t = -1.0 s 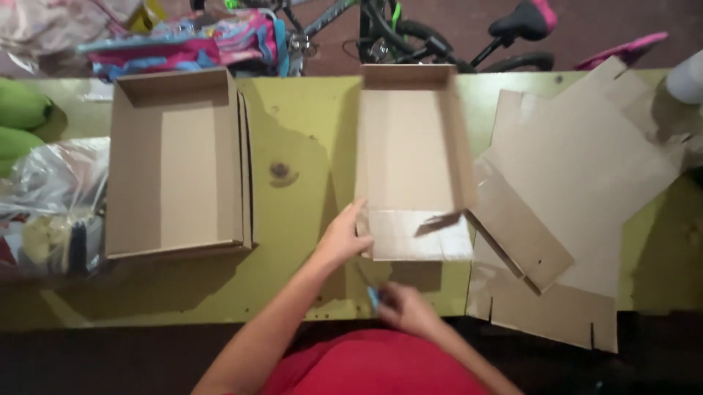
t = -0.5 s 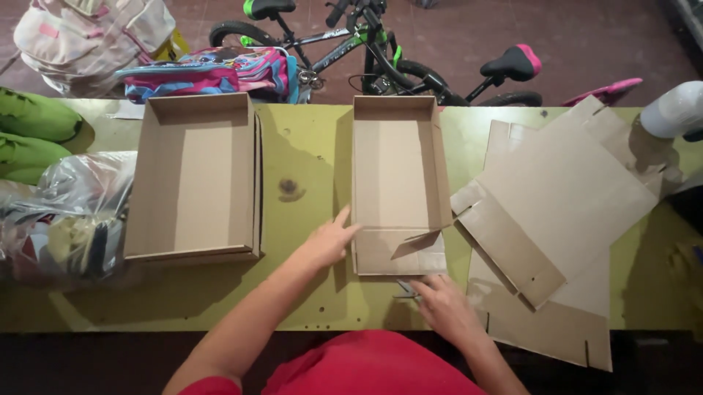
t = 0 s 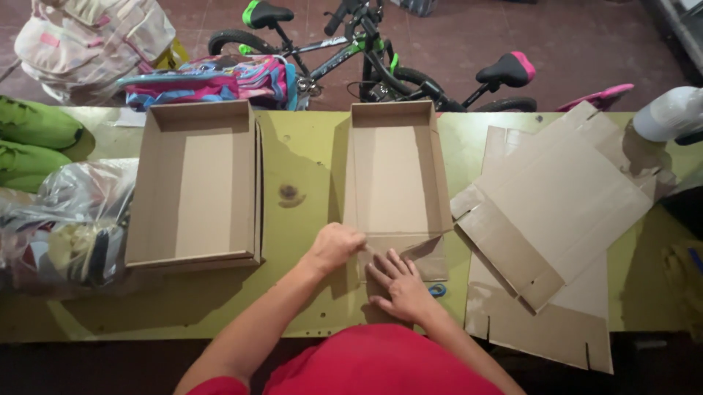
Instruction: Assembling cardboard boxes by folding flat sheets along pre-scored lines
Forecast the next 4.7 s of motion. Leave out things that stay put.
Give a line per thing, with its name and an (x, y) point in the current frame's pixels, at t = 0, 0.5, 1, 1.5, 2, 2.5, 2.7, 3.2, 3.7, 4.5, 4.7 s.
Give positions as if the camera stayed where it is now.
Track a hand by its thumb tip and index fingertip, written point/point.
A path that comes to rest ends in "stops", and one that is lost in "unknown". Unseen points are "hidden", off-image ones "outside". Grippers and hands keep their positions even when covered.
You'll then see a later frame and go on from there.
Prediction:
narrow cardboard box: (397, 184) (399, 187) (395, 184) (395, 182) (393, 181) (395, 174) (394, 173) (392, 169) (393, 170) (396, 176) (396, 179)
left hand: (368, 246)/(360, 245) (380, 234)/(378, 235) (377, 233)/(377, 235) (403, 232)/(403, 225) (405, 230)/(400, 231) (407, 229)/(405, 229) (407, 230)/(404, 229) (410, 211)/(399, 219) (393, 229)/(390, 209) (387, 236)/(389, 239) (387, 238)/(389, 242)
right hand: (369, 302)/(367, 267) (432, 253)/(427, 232) (422, 233)/(419, 233) (419, 232)/(416, 232) (413, 285)/(411, 263) (408, 244)/(407, 242) (412, 230)/(413, 234) (414, 229)/(413, 222) (392, 207)/(401, 216) (411, 244)/(408, 236) (413, 240)/(412, 242)

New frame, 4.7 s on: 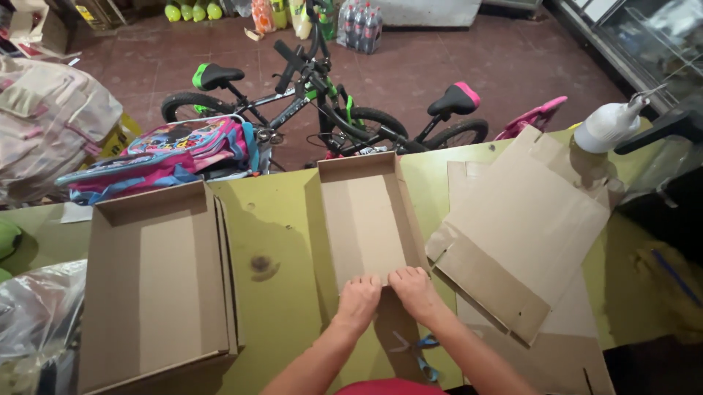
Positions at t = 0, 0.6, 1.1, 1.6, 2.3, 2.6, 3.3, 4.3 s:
narrow cardboard box: (369, 223) (369, 221) (367, 221) (355, 235) stops
blue-handled scissors: (417, 350) (417, 350) (417, 350) (417, 350) (426, 349) (428, 337) (376, 201) (401, 202)
left hand: (371, 285)/(374, 288) (351, 281)/(353, 283) (352, 284)/(356, 286) (401, 289)/(395, 289) (403, 288)/(395, 288) (403, 286)/(397, 289) (406, 283)/(396, 284) (395, 286)/(397, 289)
right hand: (397, 283)/(397, 286) (391, 275)/(391, 274) (413, 274)/(411, 279) (419, 321)/(418, 292) (445, 351)/(439, 331) (454, 346)/(436, 332) (392, 216)/(398, 212) (412, 214)/(418, 211)

